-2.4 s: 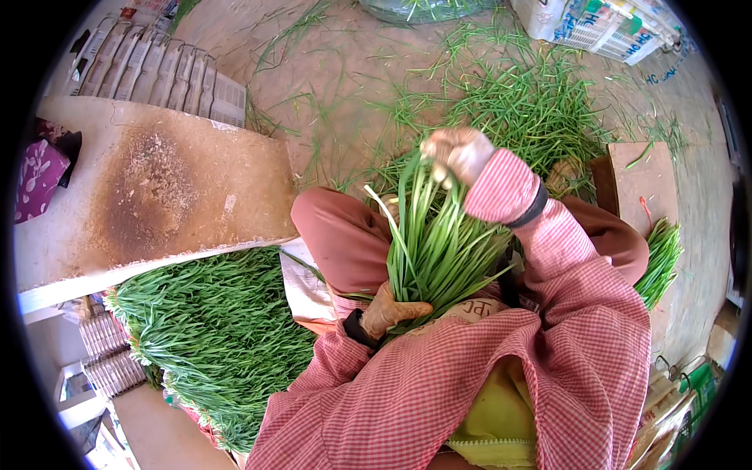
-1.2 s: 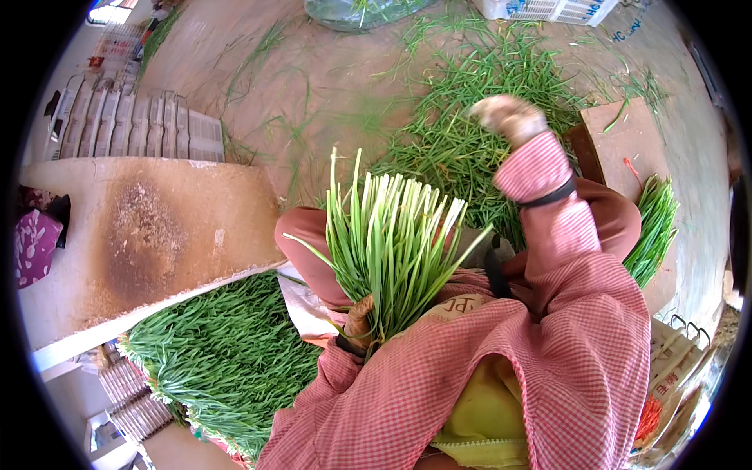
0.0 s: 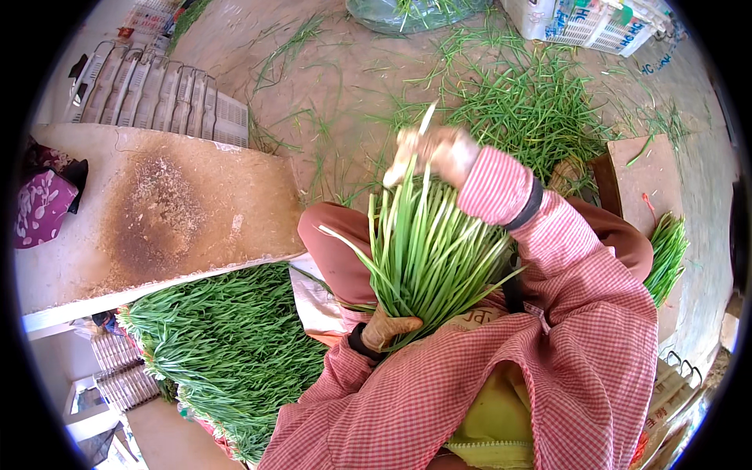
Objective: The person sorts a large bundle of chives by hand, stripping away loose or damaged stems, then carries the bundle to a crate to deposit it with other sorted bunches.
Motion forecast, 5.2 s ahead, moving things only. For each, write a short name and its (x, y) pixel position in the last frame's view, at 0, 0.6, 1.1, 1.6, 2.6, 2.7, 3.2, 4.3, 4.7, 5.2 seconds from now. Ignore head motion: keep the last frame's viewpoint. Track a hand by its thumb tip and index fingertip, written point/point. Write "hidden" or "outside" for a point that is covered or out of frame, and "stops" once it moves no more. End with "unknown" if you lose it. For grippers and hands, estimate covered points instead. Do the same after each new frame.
bunch of green chives with white stems: (425, 256) (412, 253) (420, 266) (418, 277) (420, 246) (420, 242) (395, 248) (292, 147) (317, 196) (368, 246)
left hand: (420, 324)/(416, 279) (397, 311)/(409, 281) (426, 316)/(431, 268) (390, 255)/(391, 218) (419, 225)/(455, 211) (416, 223)/(450, 209) (380, 209)/(418, 191) (189, 64)/(190, 45) (214, 143)/(214, 117) (293, 179)/(299, 143)
right hand: (405, 137)/(394, 145) (507, 243)/(477, 223) (433, 238)/(389, 191) (421, 214)/(404, 188) (426, 148)/(408, 146) (422, 139)/(407, 140) (520, 163)/(509, 173) (438, 210)/(434, 184) (474, 163)/(463, 144) (406, 170)/(375, 154)

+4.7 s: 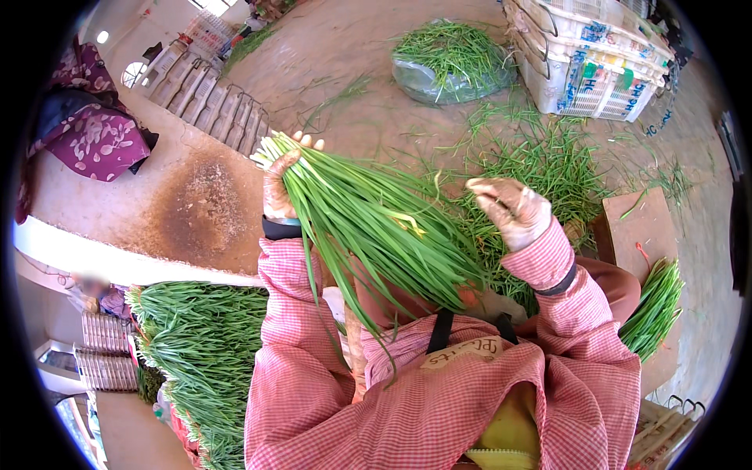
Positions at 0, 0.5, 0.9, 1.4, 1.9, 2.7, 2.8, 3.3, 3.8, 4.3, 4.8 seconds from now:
bunch of green chives with white stems: (364, 217) (399, 259) (419, 244) (431, 225) (422, 229) (426, 234) (424, 235) (422, 240) (430, 245) stops
few loose chive stalks: hidden hidden hidden hidden (465, 205) (477, 188) (442, 147) (479, 255) (486, 224) (481, 266) (492, 168)
left hand: (296, 155)/(297, 136) (351, 198)/(358, 174) (392, 189)/(410, 167) (425, 182)/(445, 167) (409, 190)/(426, 170) (414, 192)/(432, 172) (412, 191)/(429, 170) (405, 182)/(413, 169) (413, 184)/(419, 170) (429, 187)/(435, 170) (423, 187)/(426, 165)
right hand: (485, 202)/(479, 187) (436, 203)/(416, 188) (433, 126)/(416, 123) (436, 70)/(425, 73) (541, 71)/(538, 71) (456, 119)/(443, 136) (412, 123)/(409, 143) (454, 265)/(460, 247) (454, 212)/(456, 231) (453, 270)/(456, 281) (456, 148)/(457, 140)

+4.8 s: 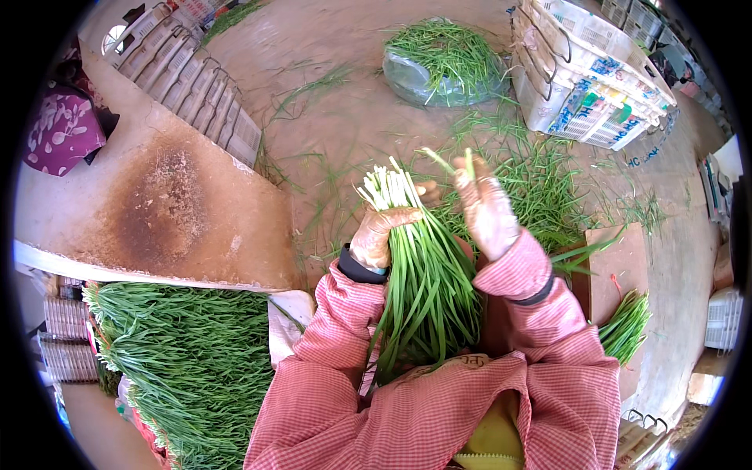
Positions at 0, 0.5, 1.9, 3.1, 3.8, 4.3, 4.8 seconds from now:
bunch of green chives with white stems: (421, 276) (425, 283) (312, 166) (358, 160) (357, 156) (370, 156) (427, 261)
left hand: (418, 213)/(421, 186) (431, 226)/(430, 202) (256, 68)/(246, 66) (330, 81)/(318, 76) (323, 77)/(307, 70) (345, 82)/(323, 67) (446, 334)/(446, 331)
right hand: (459, 173)/(458, 161) (440, 147)/(450, 128) (486, 227)/(483, 217) (375, 168)/(373, 146) (379, 194)/(377, 176) (368, 209)/(379, 204) (524, 281)/(525, 272)

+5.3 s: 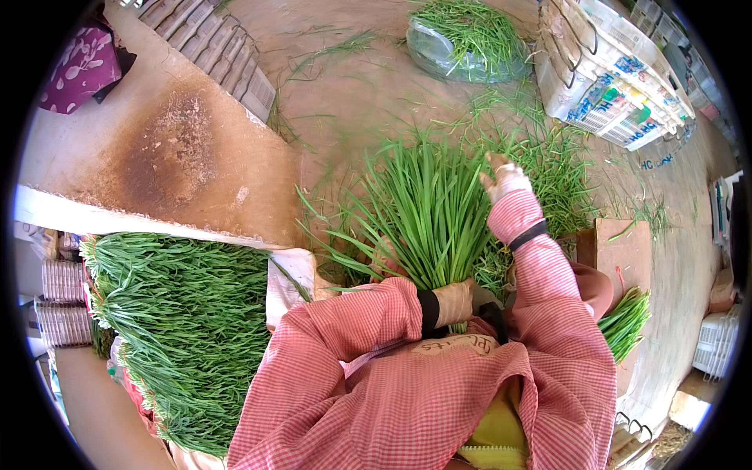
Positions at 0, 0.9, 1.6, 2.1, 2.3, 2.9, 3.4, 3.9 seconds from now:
bunch of green chives with white stems: (432, 223) (370, 152) (207, 168) (384, 263) (415, 277) (451, 289) (426, 281) (544, 223)
left hand: (464, 312)/(471, 310) (365, 110)/(345, 70) (219, 199)/(217, 159) (382, 335)/(403, 281) (408, 341)/(424, 297) (418, 364)/(449, 318) (404, 352)/(430, 314) (522, 295)/(520, 251)
right hand: (483, 181)/(486, 157) (373, 211)/(406, 68) (215, 184)/(220, 154) (452, 98)/(443, 103) (421, 211)/(419, 168) (514, 110)/(515, 115) (527, 105)/(536, 106) (525, 244)/(560, 210)

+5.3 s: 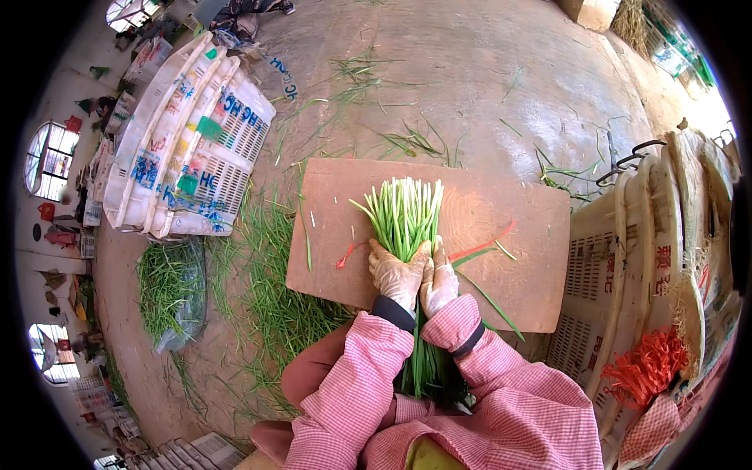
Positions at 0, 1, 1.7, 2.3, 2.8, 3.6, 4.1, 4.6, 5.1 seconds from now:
bunch of green chives with white stems: (414, 264) (412, 248) (407, 250) (429, 279) (428, 280) (380, 249) stops
pile of loose chive scraps: (280, 288) (280, 288) (280, 288) (280, 288) (280, 288) (280, 288) (335, 342) (272, 338) (268, 327)
left hand: (427, 249)/(373, 240) (446, 257)/(381, 239) (449, 262)/(401, 229) (437, 250)/(367, 232) (431, 256)/(381, 245) (212, 383)/(218, 376) (340, 392)/(329, 397) (260, 350)/(249, 348) (282, 354)/(275, 355)
right hand: (430, 262)/(442, 238) (424, 117)/(421, 108) (389, 182)/(383, 178) (501, 229)/(499, 220) (392, 259)/(377, 248) (241, 270)/(244, 252) (337, 311)/(335, 291) (258, 321)/(262, 307) (283, 339)/(285, 321)

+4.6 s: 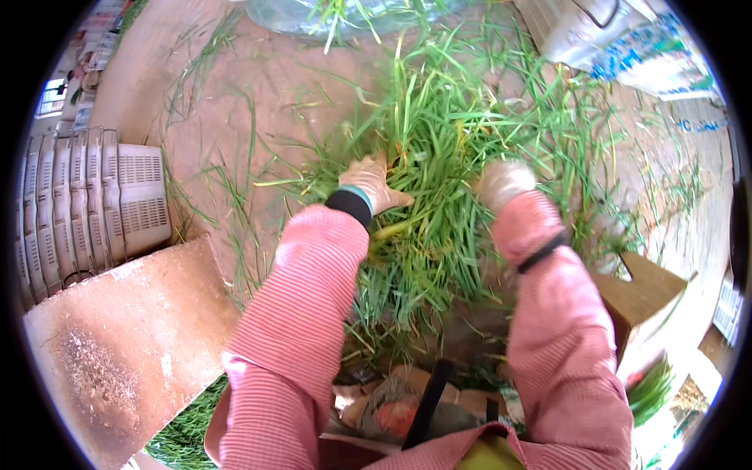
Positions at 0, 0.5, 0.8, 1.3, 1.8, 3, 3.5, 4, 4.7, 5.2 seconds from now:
pile of loose chive scraps: (429, 194) (427, 164) (382, 179) outside outside outside outside outside hidden hidden
clear plastic bag of chive scraps: (358, 12) (358, 12) (358, 12) (358, 12) outside outside outside outside outside hidden
left hand: (407, 196)/(380, 159) (415, 229)/(392, 205) (423, 314)/(402, 268) outside (200, 0)/(217, 4) outside outside outside unknown
right hand: (467, 174)/(489, 168) (452, 228)/(470, 204) (428, 256)/(414, 246) (283, 12)/(317, 96) outside outside unknown

